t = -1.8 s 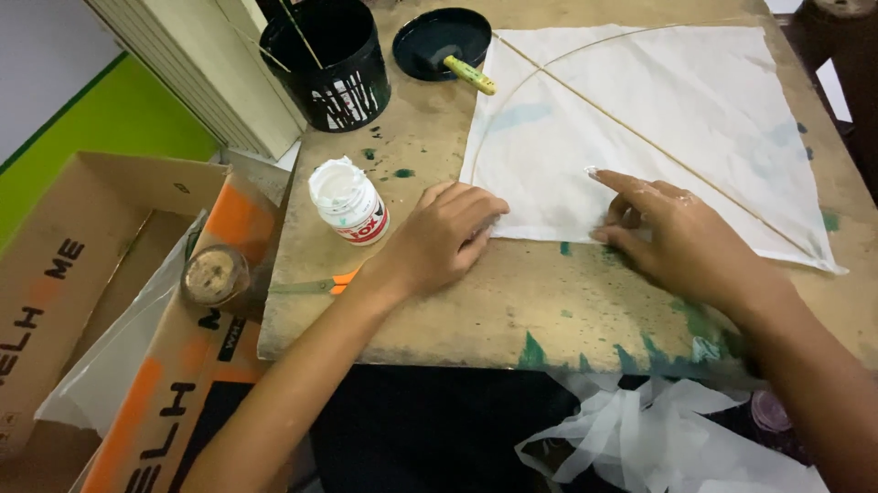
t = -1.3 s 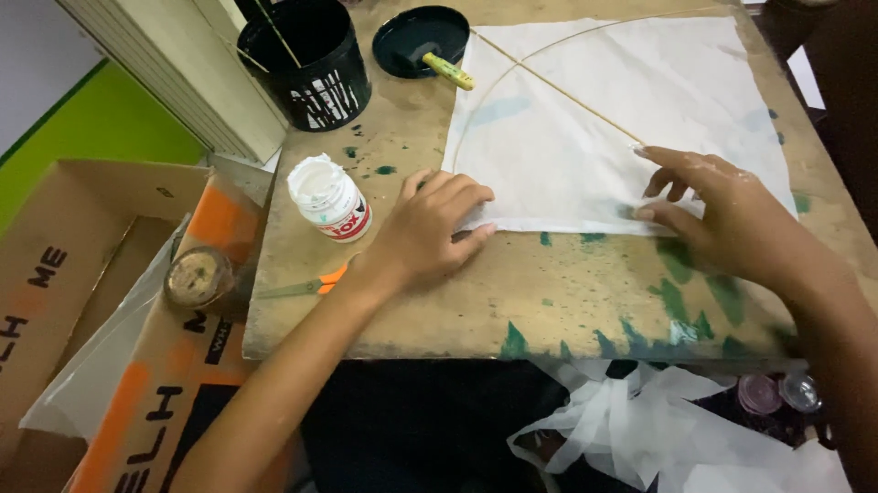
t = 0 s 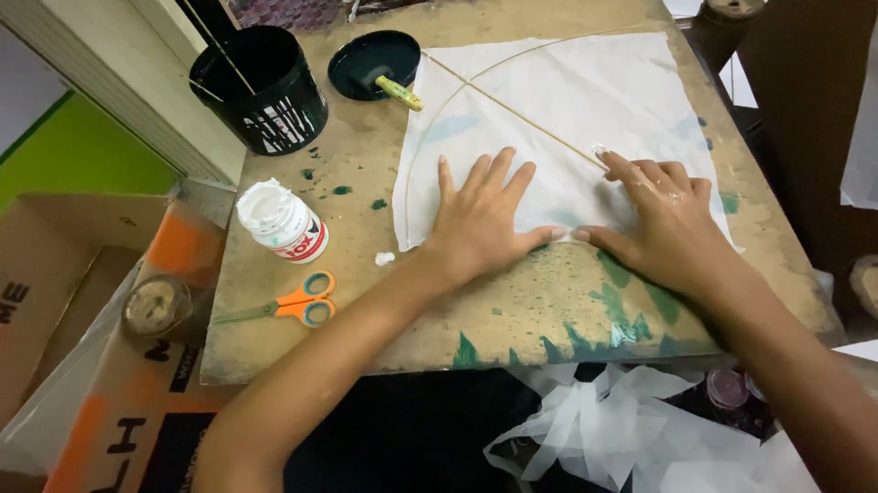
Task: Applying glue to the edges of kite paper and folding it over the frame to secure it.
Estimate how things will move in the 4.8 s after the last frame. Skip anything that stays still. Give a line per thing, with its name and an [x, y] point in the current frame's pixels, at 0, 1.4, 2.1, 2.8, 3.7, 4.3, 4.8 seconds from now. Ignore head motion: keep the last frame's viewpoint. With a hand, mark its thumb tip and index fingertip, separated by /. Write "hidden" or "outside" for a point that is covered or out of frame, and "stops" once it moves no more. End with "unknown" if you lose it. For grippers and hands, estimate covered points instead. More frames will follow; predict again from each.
white paper kite with bamboo frame: [556, 137] [549, 144] [541, 144] [514, 143] stops
white glue jar with red label: [284, 223] [284, 223] [284, 223] [284, 222] [393, 207] [394, 223] [390, 225]
left hand: [561, 230]/[530, 168] [430, 245]/[429, 188] [416, 239]/[427, 196] [243, 229]/[234, 194] [374, 243]/[370, 171] [377, 254]/[360, 191] [372, 253]/[365, 197]
right hand: [580, 238]/[600, 155] [456, 246]/[451, 170] [475, 255]/[458, 176] [330, 246]/[294, 174] [430, 246]/[401, 206] [422, 268]/[397, 241] [421, 271]/[398, 249]

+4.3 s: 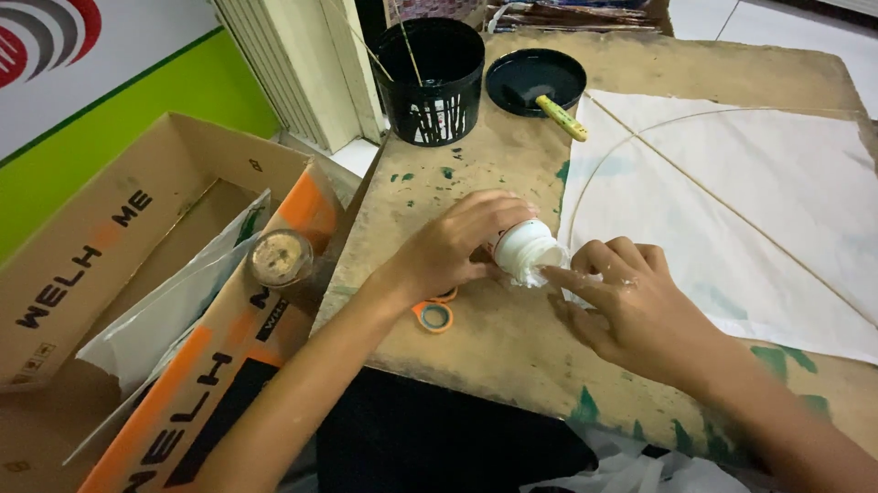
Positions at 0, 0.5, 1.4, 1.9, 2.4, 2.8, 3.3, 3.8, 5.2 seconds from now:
white paper kite with bamboo frame: [727, 212] [727, 212] [727, 212] [756, 233] [770, 225] [782, 229] [781, 225] [721, 203] [725, 206]
white glue jar with red label: [524, 249] [521, 251] [465, 199] stops
left hand: [510, 279]/[531, 217] [508, 276]/[533, 224] [534, 241]/[560, 226] [544, 265]/[600, 248] [591, 268]/[635, 252] [613, 264]/[654, 259] [632, 265]/[685, 284] [662, 335]/[701, 307] [619, 320]/[653, 292]
right hand: [558, 309]/[540, 274] [556, 312]/[537, 282] [598, 338]/[592, 270] [630, 324]/[618, 281] [703, 338]/[699, 290] [712, 351]/[710, 297] [719, 365]/[727, 298] [743, 352]/[753, 280] [738, 399]/[698, 336]

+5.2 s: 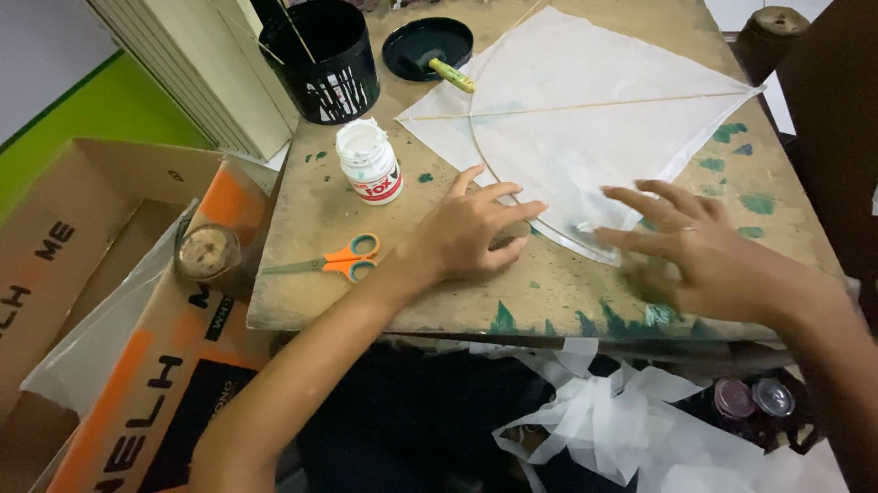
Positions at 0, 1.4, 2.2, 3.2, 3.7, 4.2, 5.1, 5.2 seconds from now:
left hand: [520, 240]/[541, 207] [553, 252]/[566, 199] [549, 221]/[572, 180] [543, 245]/[589, 217] [544, 245]/[584, 226] [545, 246]/[576, 226] [499, 236]/[533, 204] [499, 241]/[534, 210]
right hand: [618, 278]/[584, 236] [621, 283]/[605, 217] [610, 258]/[623, 181] [634, 277]/[650, 202] [635, 271]/[649, 198] [610, 274]/[619, 200] [584, 270]/[589, 192] [587, 269]/[582, 205]

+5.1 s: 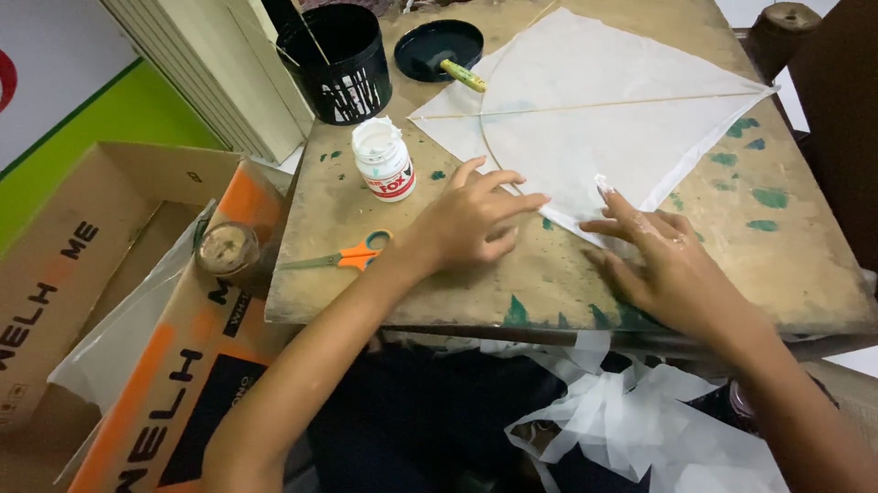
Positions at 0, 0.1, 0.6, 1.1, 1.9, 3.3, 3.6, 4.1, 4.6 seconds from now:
white paper kite with bamboo frame: [590, 116] [589, 116] [593, 128] [594, 119] [589, 140] [606, 147] stops
white glue jar with red label: [384, 160] [384, 160] [384, 160] [384, 160] [384, 160] [381, 157] [401, 154] [430, 166] [441, 178]
left hand: [512, 232]/[545, 200] [511, 237]/[546, 205] [496, 210]/[513, 185] [479, 206]/[492, 178] [431, 193]/[446, 173] [416, 187]/[351, 112] [426, 184]/[389, 131] [440, 198]/[425, 130] [434, 195]/[435, 147]
right hand: [596, 265]/[601, 186] [600, 264]/[595, 199] [591, 270]/[585, 186] [551, 271]/[546, 206] [531, 239]/[516, 163] [476, 160]/[448, 103] [471, 159]/[434, 111] [490, 199]/[467, 167] [491, 213]/[466, 193]

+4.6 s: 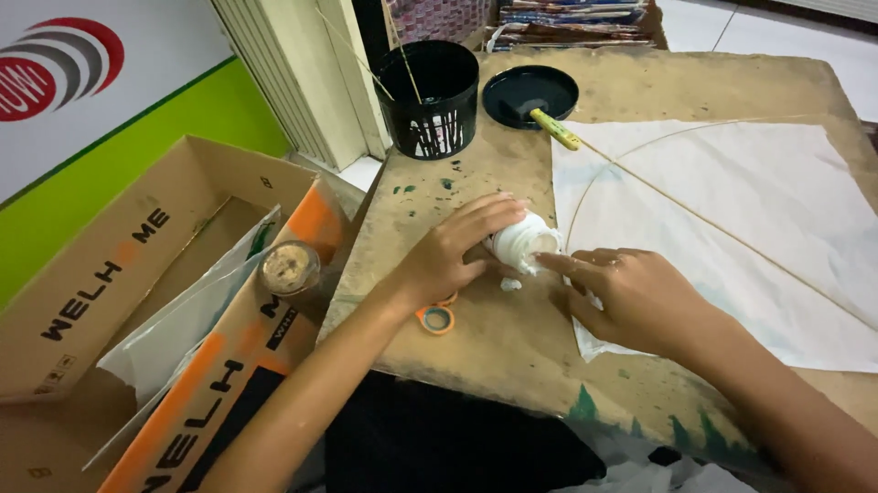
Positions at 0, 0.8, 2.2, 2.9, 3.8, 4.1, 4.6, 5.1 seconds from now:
white paper kite with bamboo frame: [713, 236] [713, 236] [756, 250] [739, 246] [739, 262] [730, 258] stops
white glue jar with red label: [521, 241] [519, 237] [430, 188] stops
left hand: [513, 260]/[526, 215] [512, 262]/[520, 211] [552, 253]/[550, 246] [515, 231]/[526, 197] [500, 256]/[521, 232] [507, 262]/[520, 238] [524, 278]/[522, 241] [526, 286]/[518, 243]
right hand: [572, 292]/[547, 263] [571, 289]/[548, 262] [689, 378]/[678, 290] [595, 288]/[587, 216] [532, 311]/[533, 243] [537, 314]/[541, 261] [537, 307]/[528, 245] [560, 324]/[543, 256]

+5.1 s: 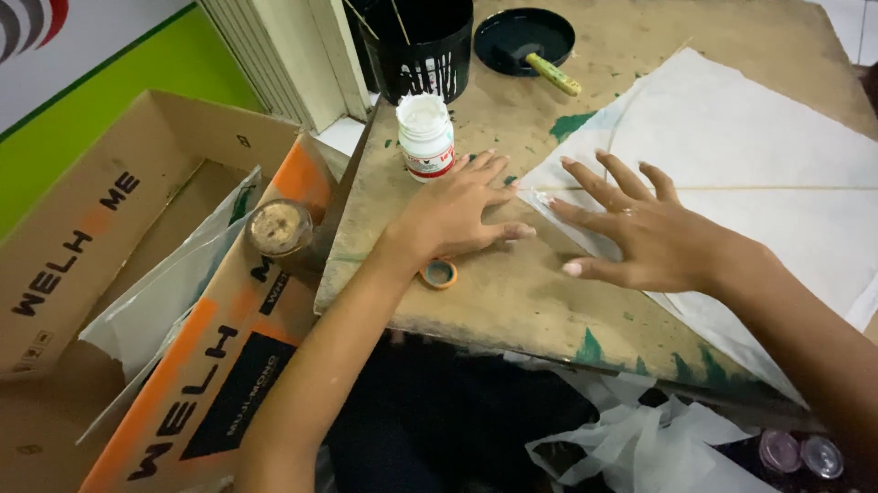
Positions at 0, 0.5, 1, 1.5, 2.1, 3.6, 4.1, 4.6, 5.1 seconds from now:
white paper kite with bamboo frame: [738, 201] [742, 204] [754, 207] [750, 206] [759, 209] [733, 214] stops
white glue jar with red label: [427, 137] [427, 137] [427, 137] [427, 137] [427, 137] [430, 137] [480, 162] [522, 195] [511, 184]
left hand: [529, 235]/[517, 194] [534, 232]/[518, 194] [537, 226]/[505, 209] [530, 218]/[518, 193] [534, 222]/[506, 204] [450, 135]/[431, 91] [496, 199]/[467, 126] [526, 245]/[517, 164] [519, 219]/[498, 145]
right hand: [566, 271]/[545, 205] [608, 314]/[586, 241] [585, 280]/[565, 206] [571, 274]/[547, 227] [617, 326]/[590, 251] [647, 156]/[524, 157] [636, 144]/[531, 134] [588, 232]/[546, 163] [589, 221]/[551, 143]

